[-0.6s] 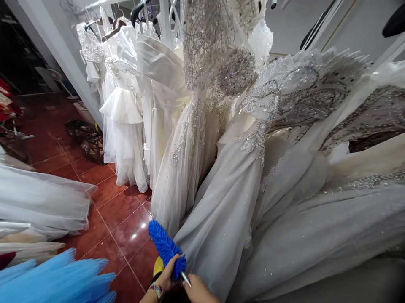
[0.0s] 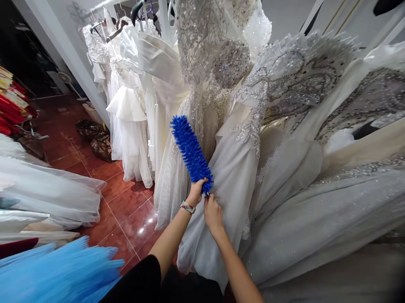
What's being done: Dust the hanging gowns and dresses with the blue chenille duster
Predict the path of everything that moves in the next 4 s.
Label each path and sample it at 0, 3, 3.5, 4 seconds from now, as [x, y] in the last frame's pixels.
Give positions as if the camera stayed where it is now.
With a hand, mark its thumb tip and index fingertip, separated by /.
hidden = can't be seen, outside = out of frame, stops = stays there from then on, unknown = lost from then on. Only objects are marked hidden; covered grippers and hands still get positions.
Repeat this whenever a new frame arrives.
blue chenille duster: [194, 160] hidden [187, 213] [185, 167]

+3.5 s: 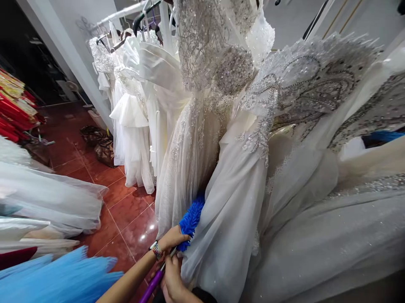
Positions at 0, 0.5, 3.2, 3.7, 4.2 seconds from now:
blue chenille duster: [189, 225] [186, 177] [180, 206] [158, 259] [242, 193]
left hand: [188, 239]/[185, 237] [181, 213]/[181, 211] [191, 214]/[185, 220] unknown
right hand: [168, 247]/[161, 254] [154, 235]/[149, 241] [183, 236]/[181, 236] [165, 300]/outside [261, 278]/[254, 268]

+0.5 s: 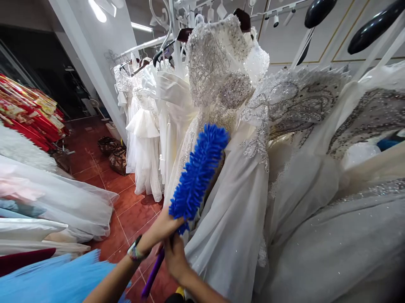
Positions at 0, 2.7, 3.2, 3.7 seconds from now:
blue chenille duster: [194, 181] [187, 212] [166, 266] [245, 195]
left hand: [190, 214]/[189, 213] [198, 220]/[192, 226] unknown
right hand: [165, 234]/[160, 241] [190, 243]/[189, 243] outside [267, 278]/[261, 271]

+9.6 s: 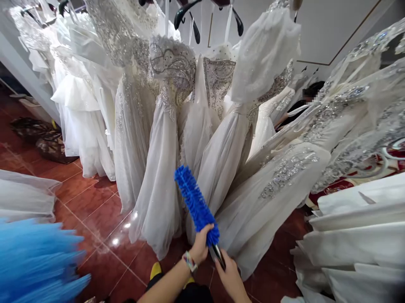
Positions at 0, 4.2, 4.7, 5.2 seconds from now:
blue chenille duster: [199, 210] [192, 146] [186, 195] [194, 142]
left hand: [215, 225]/[212, 229] [203, 153]/[203, 156] [198, 202]/[194, 204] unknown
right hand: [215, 259]/[213, 254] [203, 184]/[206, 189] [196, 235]/[196, 243] [201, 197]/[203, 203]

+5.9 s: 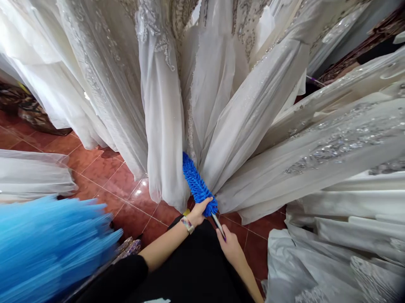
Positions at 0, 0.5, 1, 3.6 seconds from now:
blue chenille duster: [201, 190] [259, 135] [237, 206] [240, 189]
right hand: [217, 229]/[218, 235] [268, 211]/[269, 220] [255, 236]/[261, 245] [265, 218]/[265, 223]

